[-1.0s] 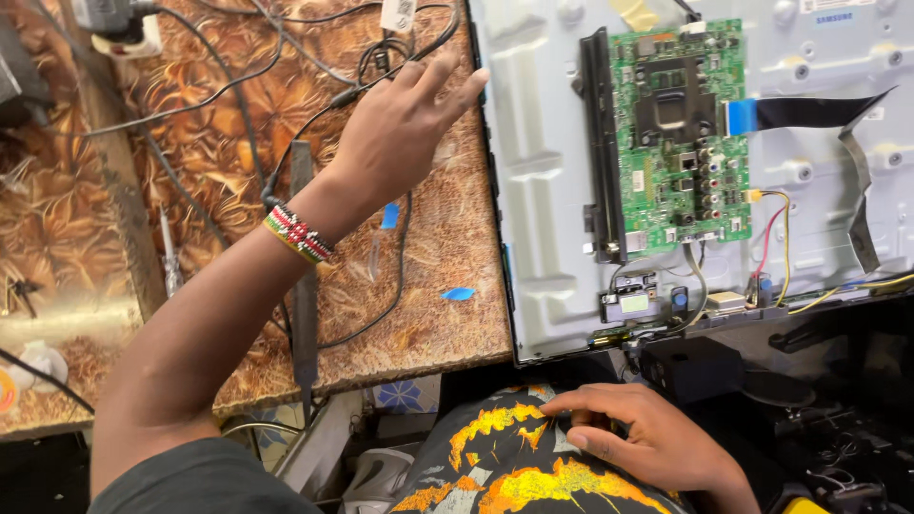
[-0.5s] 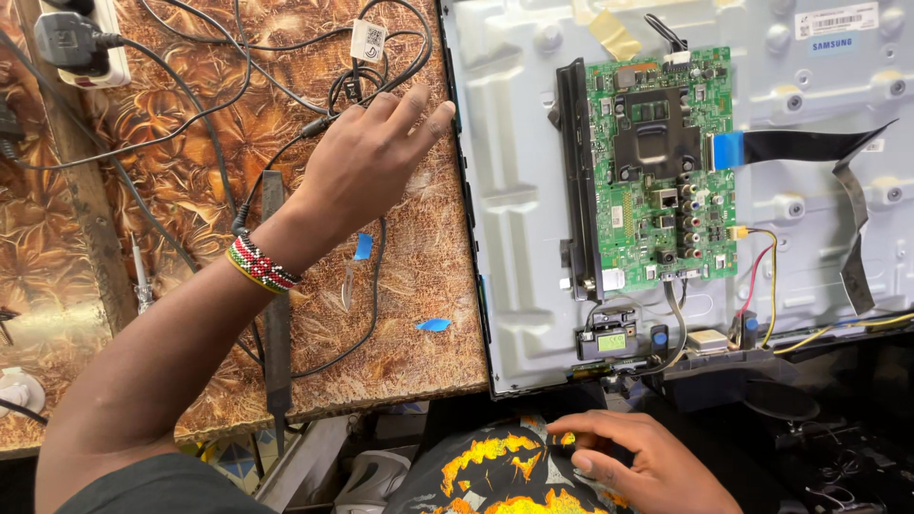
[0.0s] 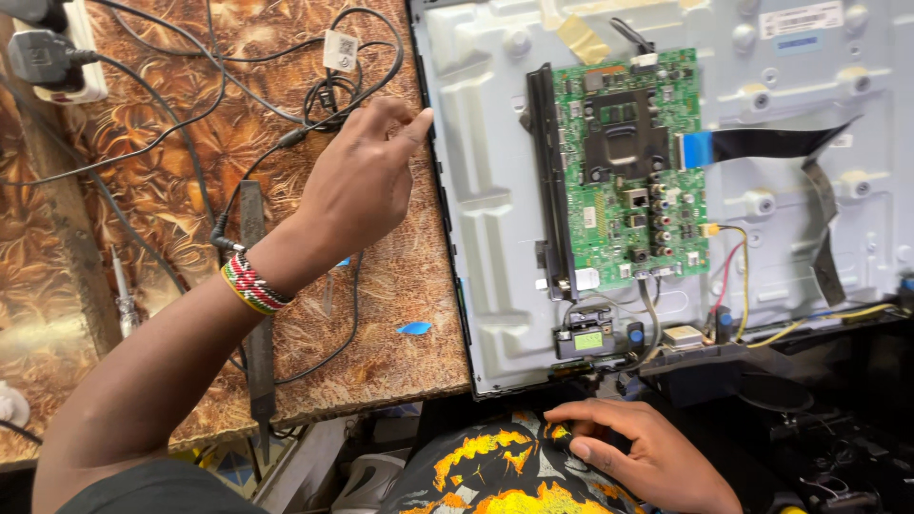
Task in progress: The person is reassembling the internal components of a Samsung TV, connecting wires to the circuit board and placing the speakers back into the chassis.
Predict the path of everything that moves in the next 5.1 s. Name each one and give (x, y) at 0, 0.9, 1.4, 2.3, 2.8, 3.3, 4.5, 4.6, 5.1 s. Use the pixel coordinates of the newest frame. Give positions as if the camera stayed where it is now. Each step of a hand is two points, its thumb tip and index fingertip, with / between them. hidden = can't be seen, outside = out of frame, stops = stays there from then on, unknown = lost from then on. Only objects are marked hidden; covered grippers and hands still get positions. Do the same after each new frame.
left hand: (398, 170)/(426, 120) outside/(652, 498) (496, 440)/(489, 411) (424, 440)/(430, 433) (472, 473)/(462, 459) (452, 462)/(455, 441) (531, 339)/(531, 345) (544, 339)/(541, 343) (542, 376)/(519, 378)
right hand: (575, 447)/(546, 423) (813, 487)/(787, 491) (835, 449)/(813, 471) (696, 485)/(670, 468) (586, 337)/(603, 331) (620, 352)/(607, 354) (697, 406)/(682, 407) (677, 433)/(666, 438) (600, 487)/(585, 494)

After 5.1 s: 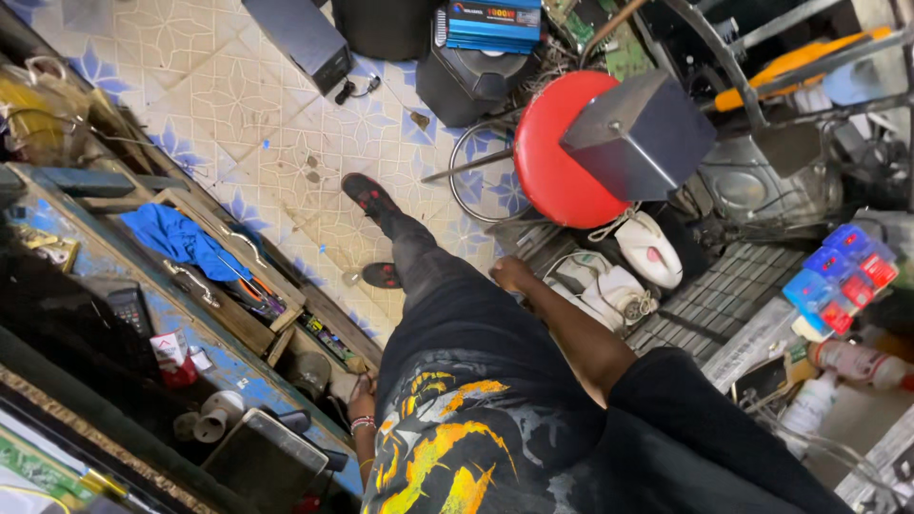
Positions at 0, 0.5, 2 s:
left hand: (364, 369)/(379, 378) (342, 372)/(352, 366) (424, 369)/(430, 358)
right hand: (483, 278)/(493, 289) (472, 255)/(475, 272) (269, 163)/(282, 165)

